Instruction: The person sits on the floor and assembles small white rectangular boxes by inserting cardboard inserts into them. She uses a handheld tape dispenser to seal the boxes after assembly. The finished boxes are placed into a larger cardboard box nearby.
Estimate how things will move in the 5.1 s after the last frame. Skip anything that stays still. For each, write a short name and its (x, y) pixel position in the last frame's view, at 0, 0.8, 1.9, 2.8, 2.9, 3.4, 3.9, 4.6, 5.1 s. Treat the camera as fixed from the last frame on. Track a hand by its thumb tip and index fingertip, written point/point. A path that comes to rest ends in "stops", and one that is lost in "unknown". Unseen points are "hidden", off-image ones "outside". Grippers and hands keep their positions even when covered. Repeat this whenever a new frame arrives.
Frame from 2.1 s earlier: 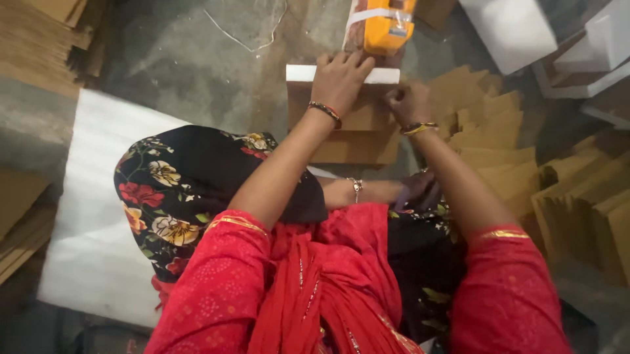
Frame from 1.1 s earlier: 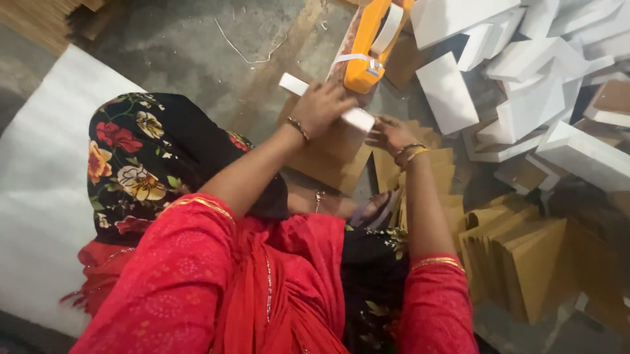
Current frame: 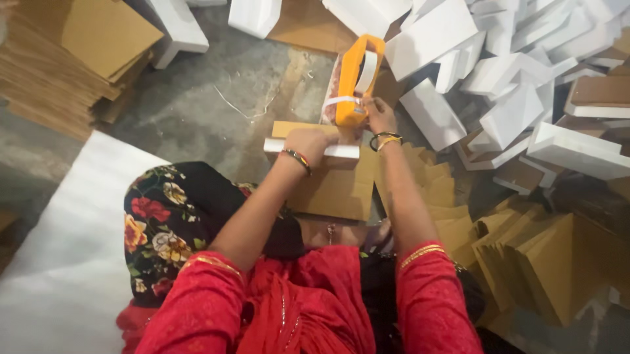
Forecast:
white foam corner piece with taped cardboard: (313, 157) (321, 164) (326, 155) (319, 165) (319, 172) (340, 157) (356, 159) (366, 164) (368, 161)
left hand: (325, 157)/(332, 145) (330, 157)/(347, 146) (335, 159)/(348, 146) (326, 194)/(330, 176) (328, 174)/(332, 154) (312, 138)/(319, 135) (331, 146)/(340, 133) (341, 164)/(340, 140) (326, 153)/(334, 140)
right hand: (367, 98)/(364, 103) (360, 163)/(357, 172) (359, 131)/(359, 128) (339, 158)/(353, 129) (339, 165)/(343, 141) (363, 141)/(366, 126) (377, 91)/(370, 104) (341, 166)/(340, 165) (365, 128)/(372, 129)

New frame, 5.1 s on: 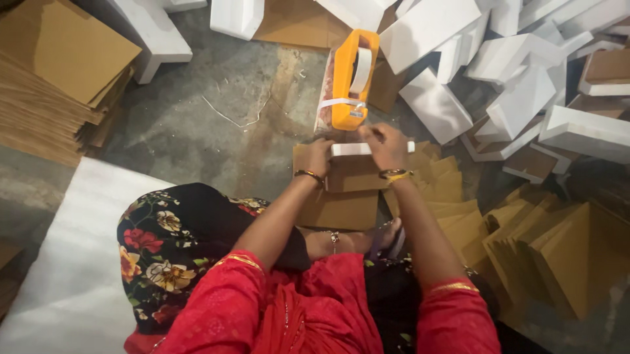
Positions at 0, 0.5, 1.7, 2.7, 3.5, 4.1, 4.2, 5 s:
white foam corner piece with taped cardboard: (368, 163) (371, 177) (309, 160) (313, 156) (324, 157) (448, 126) (595, 97) (618, 126)
left hand: (325, 157)/(333, 144) (336, 156)/(343, 148) (321, 145)/(331, 137) (326, 146)/(342, 136) (337, 155)/(344, 150) (326, 131)/(330, 140) (327, 136)/(324, 142) (316, 182)/(316, 145)
right hand: (363, 131)/(369, 131) (354, 152)/(358, 146) (338, 119)/(346, 101) (347, 161)/(365, 141) (357, 152)/(350, 142) (431, 144)/(431, 128) (443, 135)/(453, 117) (478, 99)/(500, 92)

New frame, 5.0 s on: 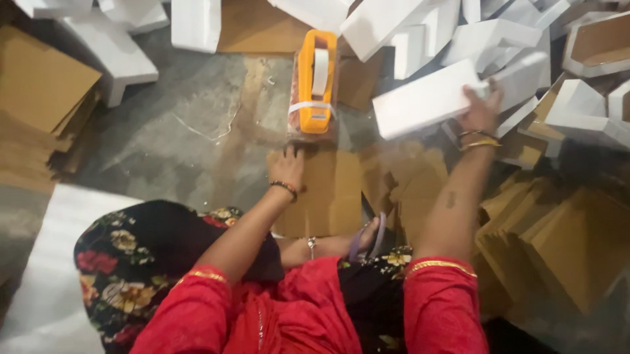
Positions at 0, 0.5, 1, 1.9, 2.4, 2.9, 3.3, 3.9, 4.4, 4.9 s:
white L-shaped foam piece: (429, 99) (337, 194) (333, 209) (317, 195) (321, 201) (309, 185) stops
flat brown cardboard sheet: hidden hidden hidden hidden hidden hidden hidden (413, 173) (438, 134) (426, 136)
creased brown cardboard backing: (317, 192) (317, 192) (302, 184) (293, 173) (298, 202) (292, 216) stops
left hand: (304, 190)/(300, 152) (296, 167)/(297, 151) (297, 177)/(295, 152) (300, 148)/(291, 129) (308, 188)/(317, 170) (287, 178)/(302, 156) stops
right hand: (466, 89)/(492, 79) (398, 180)/(380, 162) (342, 213)/(332, 185) (341, 182)/(336, 170) (333, 185)/(330, 161) (423, 182)/(438, 173) (411, 177)/(432, 153) (416, 171)/(432, 155) (469, 120)/(478, 120) (462, 102)/(462, 107)

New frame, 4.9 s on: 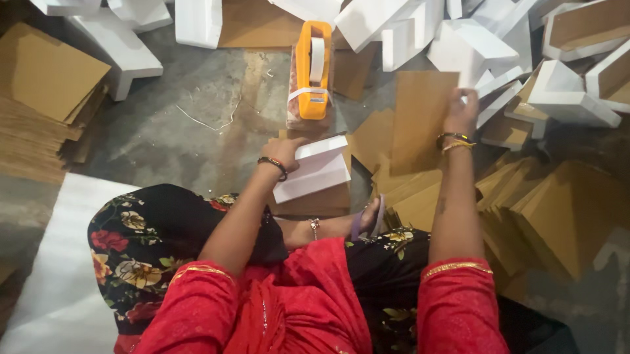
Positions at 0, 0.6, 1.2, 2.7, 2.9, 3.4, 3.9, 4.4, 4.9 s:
folded brown cardboard insert: hidden hidden hidden (394, 154) (393, 155) (392, 156) (393, 155) (376, 136) (326, 183)
flat brown cardboard sheet: (425, 122) (389, 154) hidden hidden hidden hidden hidden hidden hidden
left hand: (293, 161)/(307, 141) (293, 163)/(308, 143) (295, 164)/(310, 143) (292, 160)/(307, 143) (293, 162)/(306, 143) (296, 163)/(313, 140) (297, 160)/(311, 141) (301, 161)/(316, 140) (312, 163)/(316, 149)
right hand: (458, 88)/(458, 93) (385, 155)/(396, 123) (386, 174)/(393, 137) (398, 154)/(398, 148) (401, 154)/(396, 147) (399, 155)/(395, 146) (398, 154)/(398, 146) (368, 159)/(357, 143) (330, 212)/(316, 194)

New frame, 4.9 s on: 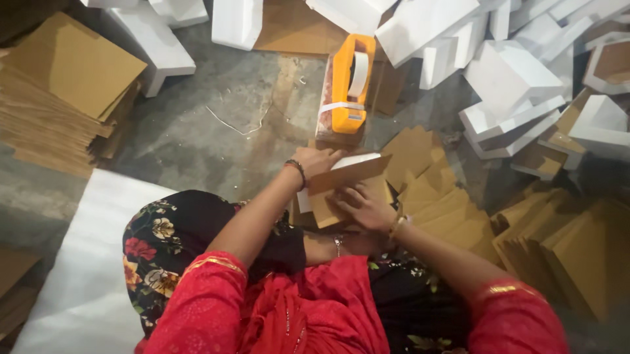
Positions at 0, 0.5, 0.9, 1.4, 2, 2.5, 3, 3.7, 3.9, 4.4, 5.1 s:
white L-shaped foam piece: (340, 172) (346, 170) (342, 164) (346, 160) (350, 158) (358, 142) (360, 143) (334, 154) (329, 153) stops
folded brown cardboard insert: (346, 189) (340, 189) (338, 183) (339, 178) (347, 180) (356, 165) (354, 163) (332, 172) (326, 172) (322, 173) (328, 174)
creased brown cardboard backing: hidden hidden hidden hidden (350, 145) (359, 124) (366, 127) (337, 141) hidden hidden hidden
left hand: (335, 168)/(340, 153) (341, 180)/(345, 155) (328, 167)/(339, 150) (322, 167)/(340, 143) (326, 166)/(347, 141) (329, 154)/(322, 113) (324, 155)/(328, 137) (297, 128)/(295, 111) (343, 158)/(347, 122) (328, 144)/(338, 142) (329, 146)/(338, 139)
right hand: (349, 218)/(336, 199) (341, 207)/(325, 190) (356, 136)/(357, 129) (471, 127)/(481, 128) (400, 164)/(402, 142) (384, 155)/(388, 136) (378, 163)/(387, 142) (362, 162)/(363, 142) (355, 162)/(359, 142) (357, 94)/(364, 100) (363, 160)/(370, 153)

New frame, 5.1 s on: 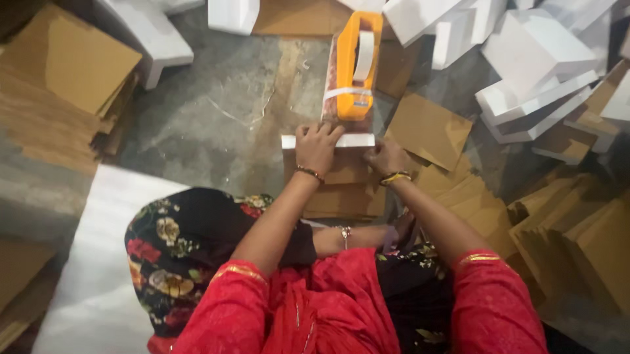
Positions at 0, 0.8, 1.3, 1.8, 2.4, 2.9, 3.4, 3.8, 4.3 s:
white L-shaped foam piece: (329, 148) (333, 151) (336, 162) (335, 162) (333, 133) (340, 133) (336, 145) (337, 160) (351, 149)
folded brown cardboard insert: (331, 165) (332, 170) (334, 181) (333, 177) (336, 152) (340, 150) (333, 168) (334, 183) (347, 170)
creased brown cardboard backing: hidden (335, 136) (325, 141) (334, 149) hidden hidden (337, 130) (338, 136) hidden
left hand: (332, 137)/(341, 130) (339, 148)/(349, 140) (342, 190)/(343, 141) (338, 165)/(347, 155) (351, 145)/(358, 125) (349, 141)/(357, 124) (336, 150)/(356, 137) (340, 177)/(346, 153) (313, 143)/(316, 142)
right hand: (367, 150)/(374, 144) (368, 135)/(360, 133) (361, 144)/(350, 148) (387, 96)/(387, 94) (375, 135)/(374, 143) (370, 147)/(377, 126) (391, 139)/(368, 137) (364, 150)/(381, 130) (378, 112)/(379, 109)

